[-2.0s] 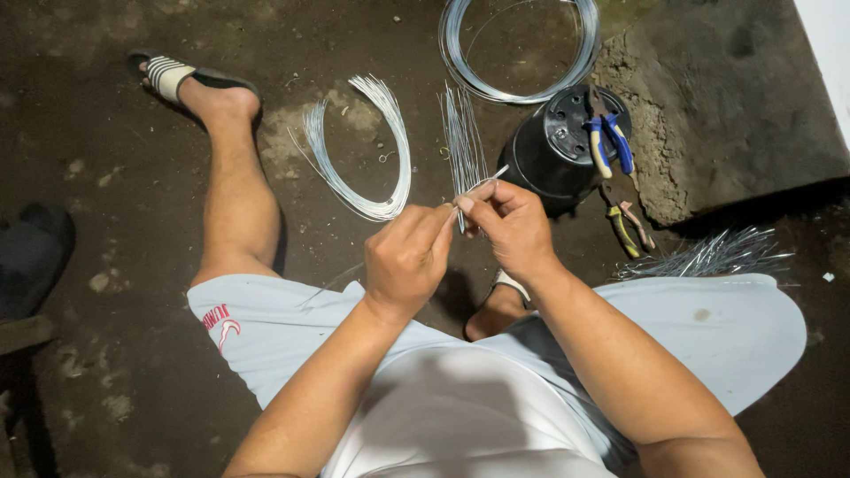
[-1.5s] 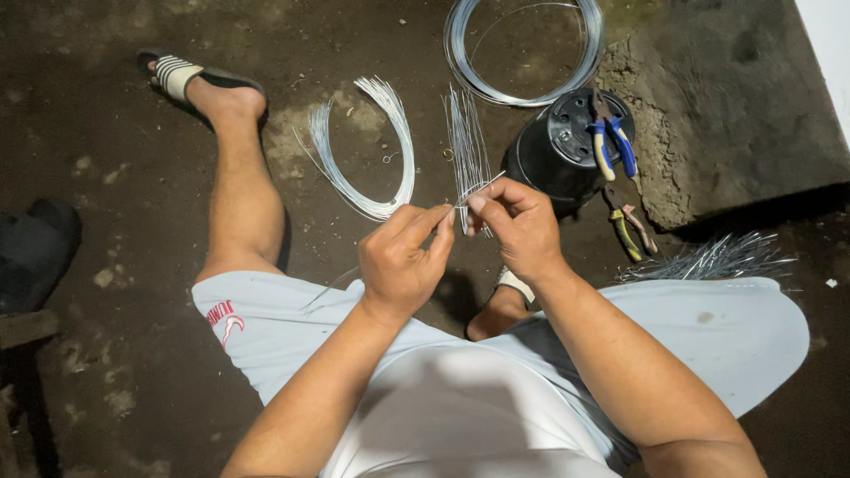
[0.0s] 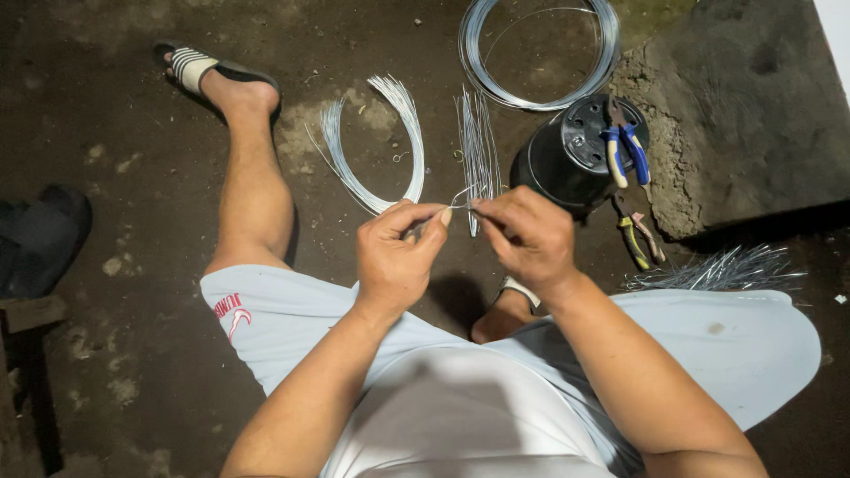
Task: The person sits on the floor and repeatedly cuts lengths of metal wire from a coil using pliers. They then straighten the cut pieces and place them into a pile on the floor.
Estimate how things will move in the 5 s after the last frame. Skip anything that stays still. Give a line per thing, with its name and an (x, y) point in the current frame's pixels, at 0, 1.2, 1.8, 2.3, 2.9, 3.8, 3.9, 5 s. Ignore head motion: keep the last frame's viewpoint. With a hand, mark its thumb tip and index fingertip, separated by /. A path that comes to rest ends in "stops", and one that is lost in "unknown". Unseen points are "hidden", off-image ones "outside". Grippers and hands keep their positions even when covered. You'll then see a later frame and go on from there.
folded silver wire strands with twisted hook end: (452, 206) (482, 240) (473, 239) (485, 247) (472, 242) (481, 277) (477, 266) (478, 269)
left hand: (445, 217)/(445, 212) (468, 249)/(473, 238) (460, 247)/(464, 234) (468, 262)/(476, 246) (455, 256)/(465, 236) (465, 285)/(472, 275) (462, 276)/(467, 265) (463, 274)/(461, 273)
right hand: (482, 216)/(479, 202) (503, 271)/(503, 257) (488, 258)/(480, 262) (497, 266)/(506, 256) (489, 263)/(482, 269) (483, 265)/(477, 270) (496, 250)/(484, 248) (499, 294)/(496, 263)

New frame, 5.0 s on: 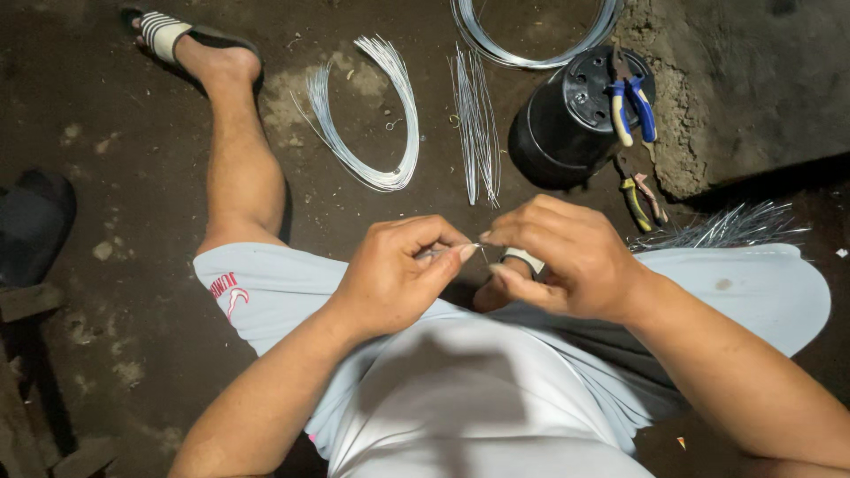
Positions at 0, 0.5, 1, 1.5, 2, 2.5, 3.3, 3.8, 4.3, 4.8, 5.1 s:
folded silver wire strands with twisted hook end: (477, 246) (485, 253) (492, 285) (487, 280) (473, 257) (470, 131) (458, 106) (489, 96) (444, 97) (462, 113) (471, 120)
blue and cream handled pliers: (627, 93) (627, 93) (627, 93) (627, 93) (627, 93) (627, 93) (627, 93) (622, 100) (507, 179) (455, 216) (455, 218)
left hand: (462, 251)/(460, 250) (470, 259)/(471, 257) (471, 306)/(483, 289) (467, 297)/(478, 285) (463, 264)/(454, 261) (497, 235)/(489, 178) (458, 192)/(455, 185) (431, 196)/(427, 183) (396, 193)/(393, 176) (397, 203)/(396, 183) (396, 206)/(392, 189)
right hand: (500, 271)/(496, 238) (500, 259)/(504, 251) (498, 275)/(500, 293) (497, 280)/(501, 287) (485, 257)/(497, 253) (490, 204)/(486, 204) (552, 117)/(566, 106) (607, 135)/(650, 104) (508, 205)/(514, 202) (465, 238)/(465, 224) (465, 240)/(472, 234)

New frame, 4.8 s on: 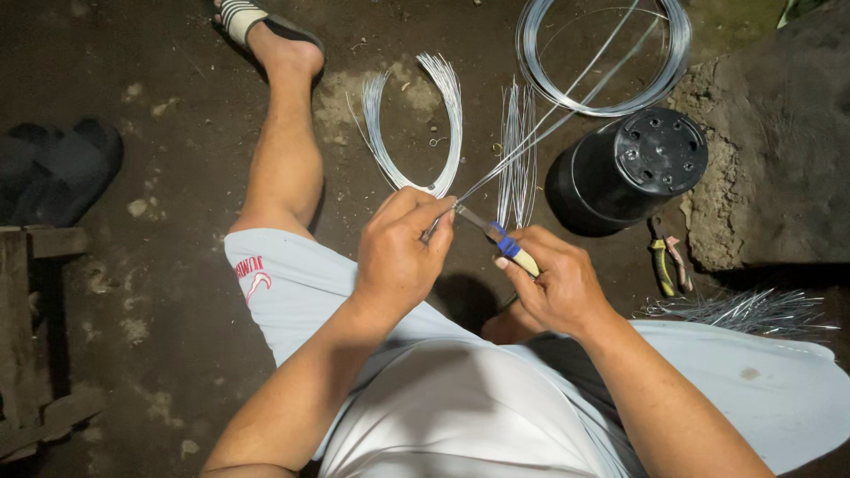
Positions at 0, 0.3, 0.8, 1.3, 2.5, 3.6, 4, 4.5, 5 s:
folded silver wire strands with twisted hook end: (531, 142) (538, 151) (551, 157) (562, 152) (528, 142) (516, 136) (517, 135) (544, 139) (525, 141)
blue and cream handled pliers: (502, 240) (501, 242) (504, 258) (506, 260) (494, 252) (495, 245) (494, 249) stops
left hand: (450, 218)/(453, 198) (448, 220)/(448, 203) (446, 228)/(451, 233) (452, 233)/(452, 239) (447, 216)/(458, 229) (452, 220)/(451, 210) (452, 222)/(452, 208) (451, 215)/(463, 225) (450, 215)/(463, 225)
right hand: (504, 263)/(506, 249) (503, 265)/(511, 260) (500, 277)/(502, 280) (500, 279)/(502, 290) (487, 272)/(487, 251) (493, 270)/(490, 243) (489, 269)/(487, 244) (494, 268)/(491, 246) (488, 272)/(489, 253)

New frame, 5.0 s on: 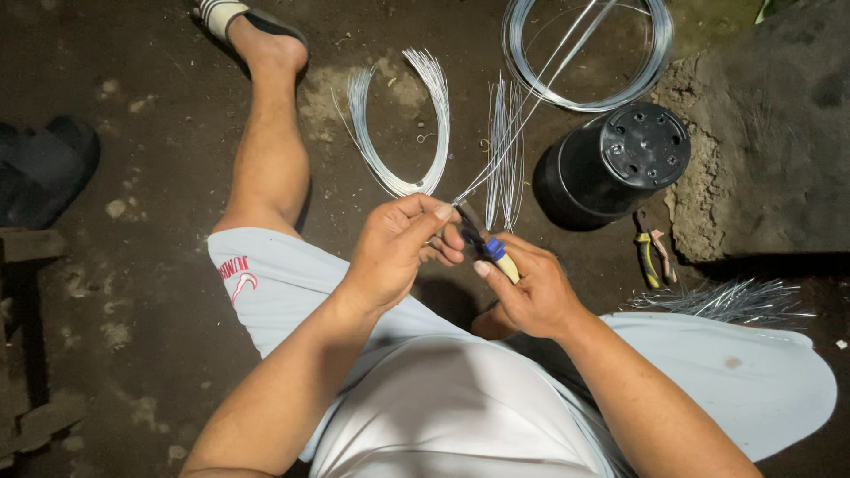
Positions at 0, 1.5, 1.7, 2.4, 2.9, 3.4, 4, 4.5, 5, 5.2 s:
folded silver wire strands with twisted hook end: (515, 137) (532, 141) (528, 147) (531, 159) (514, 134) (614, 165) (623, 176) (617, 208) outside outside
blue and cream handled pliers: (490, 247) (500, 254) (501, 257) (510, 253) (661, 137) (647, 149) (659, 151) stops
left hand: (442, 210)/(455, 221) (450, 224)/(460, 234) (452, 229)/(461, 237) (459, 245)/(471, 253) (480, 235)/(492, 231) (485, 244)/(489, 225) (469, 243)/(473, 236) (489, 269)/(493, 265) (535, 307)/(534, 301) (575, 378)/(560, 392)
right hand: (480, 268)/(481, 248) (488, 270)/(487, 255) (489, 270)/(491, 259) (508, 266)/(507, 261) (639, 156)/(665, 157) (633, 166)/(669, 147) (484, 227)/(477, 231) (552, 231)/(524, 239) outside outside/(833, 389)

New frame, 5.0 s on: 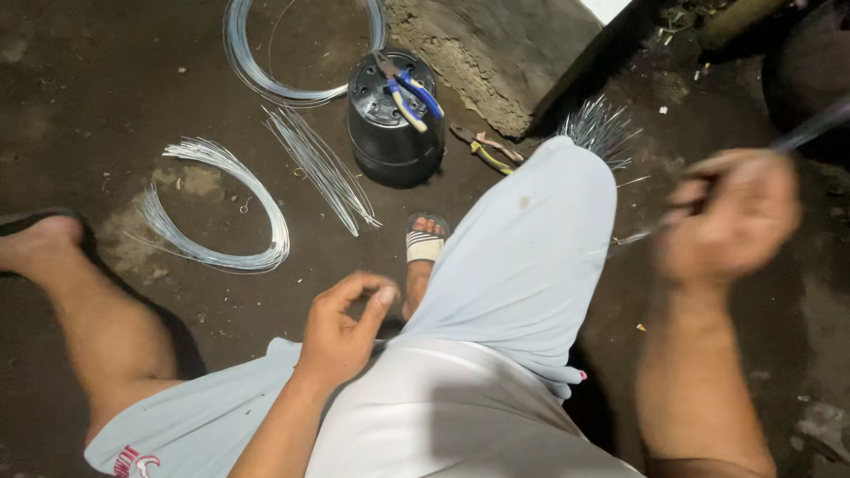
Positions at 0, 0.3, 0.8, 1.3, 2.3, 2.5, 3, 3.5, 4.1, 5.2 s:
folded silver wire strands with twisted hook end: (764, 159) (733, 122) hidden hidden hidden hidden hidden hidden hidden hidden
single thin silver wire strand: hidden hidden hidden hidden (290, 283) (290, 283) (254, 280) (184, 282) (180, 295) (233, 256)
left hand: (392, 293)/(393, 286) (428, 335)/(433, 352) outside unknown
right hand: (729, 161)/(693, 183) (689, 156)/(675, 166) (479, 159)/(479, 152) (387, 200)/(377, 172) (321, 187)/(305, 158) (316, 198)/(302, 166) (327, 219)/(317, 194) (282, 243)/(290, 251) (288, 230)/(277, 230) (320, 256)/(283, 247)

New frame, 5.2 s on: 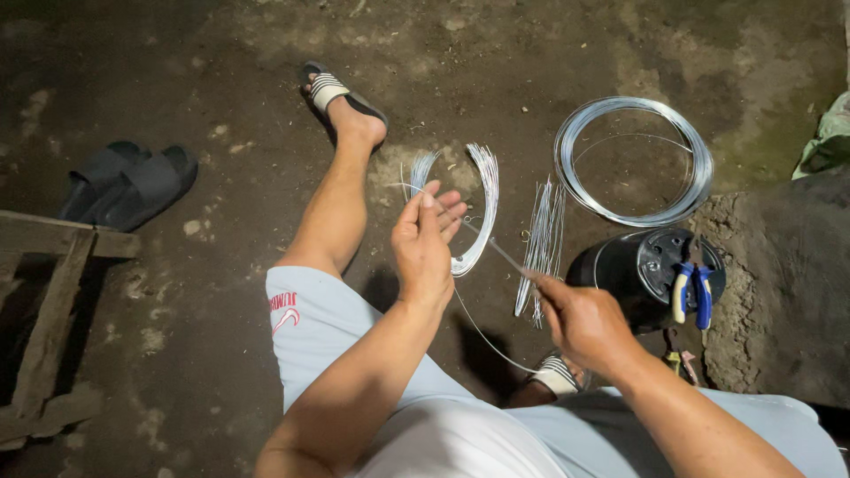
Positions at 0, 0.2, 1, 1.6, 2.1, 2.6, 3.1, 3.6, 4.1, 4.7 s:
single thin silver wire strand: (498, 248) (483, 297) (545, 264) (548, 261) (552, 260) (552, 259) (541, 253) (499, 315) (505, 279) (466, 251)
left hand: (427, 198)/(437, 183) (434, 198)/(447, 186) (534, 272)/(541, 259) (539, 272)/(544, 259) (543, 273)/(547, 259) (545, 273)/(552, 260) (532, 260)/(537, 251) (485, 229)/(503, 227) (479, 215)/(492, 215) (343, 175)/(353, 171)
right hand: (542, 302)/(527, 273) (509, 328)/(501, 318) (554, 272)/(552, 270) (563, 262)/(562, 243) (559, 263)/(561, 251) (560, 262)/(568, 248) (554, 263)/(557, 242) (499, 300)/(501, 283) (512, 290)/(514, 284) (586, 300)/(595, 290)

